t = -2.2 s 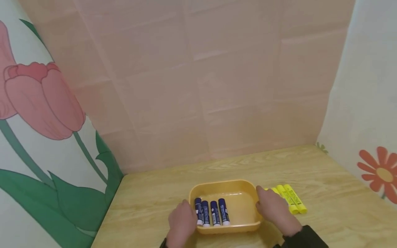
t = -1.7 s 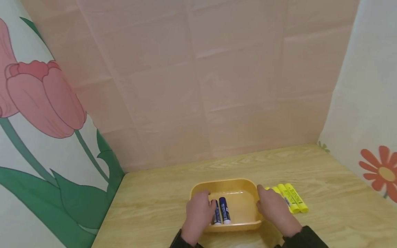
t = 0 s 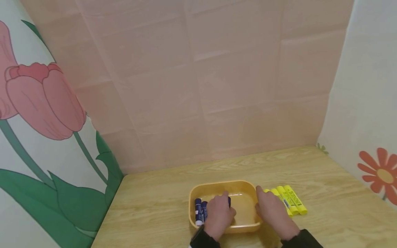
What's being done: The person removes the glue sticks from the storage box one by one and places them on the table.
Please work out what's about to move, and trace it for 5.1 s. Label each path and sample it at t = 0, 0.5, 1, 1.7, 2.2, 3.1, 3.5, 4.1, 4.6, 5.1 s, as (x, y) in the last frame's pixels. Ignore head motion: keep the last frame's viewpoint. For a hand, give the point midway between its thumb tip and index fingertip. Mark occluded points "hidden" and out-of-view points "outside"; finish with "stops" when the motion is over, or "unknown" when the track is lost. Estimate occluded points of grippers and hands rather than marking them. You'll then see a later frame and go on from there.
blue glue stick with white base: (229, 208) (220, 204) (206, 201) (184, 202) (177, 208) (178, 215) stops
left hand: (239, 204) (231, 198) (218, 192) (197, 191) (190, 197) (190, 207) (190, 204) (190, 204) (193, 206) (190, 204)

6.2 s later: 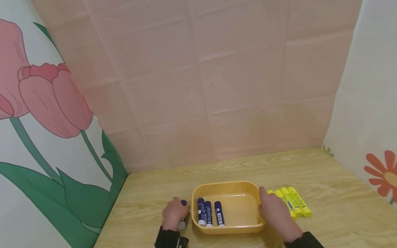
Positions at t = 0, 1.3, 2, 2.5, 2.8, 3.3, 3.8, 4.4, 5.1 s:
left hand: (193, 207) (193, 207) (192, 207) (192, 207) (192, 207) (191, 198) (214, 198) (228, 209) (234, 208)

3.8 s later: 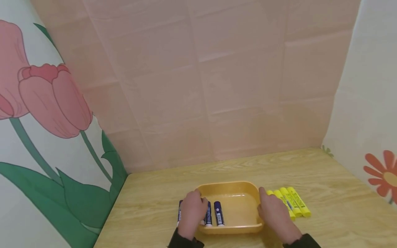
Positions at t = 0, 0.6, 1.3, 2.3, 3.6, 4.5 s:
blue glue stick with white base: (219, 214) (219, 214) (223, 213) (218, 210) (181, 204) (174, 211)
left hand: (214, 198) (228, 209) (233, 208) (231, 202) (193, 193) (185, 200)

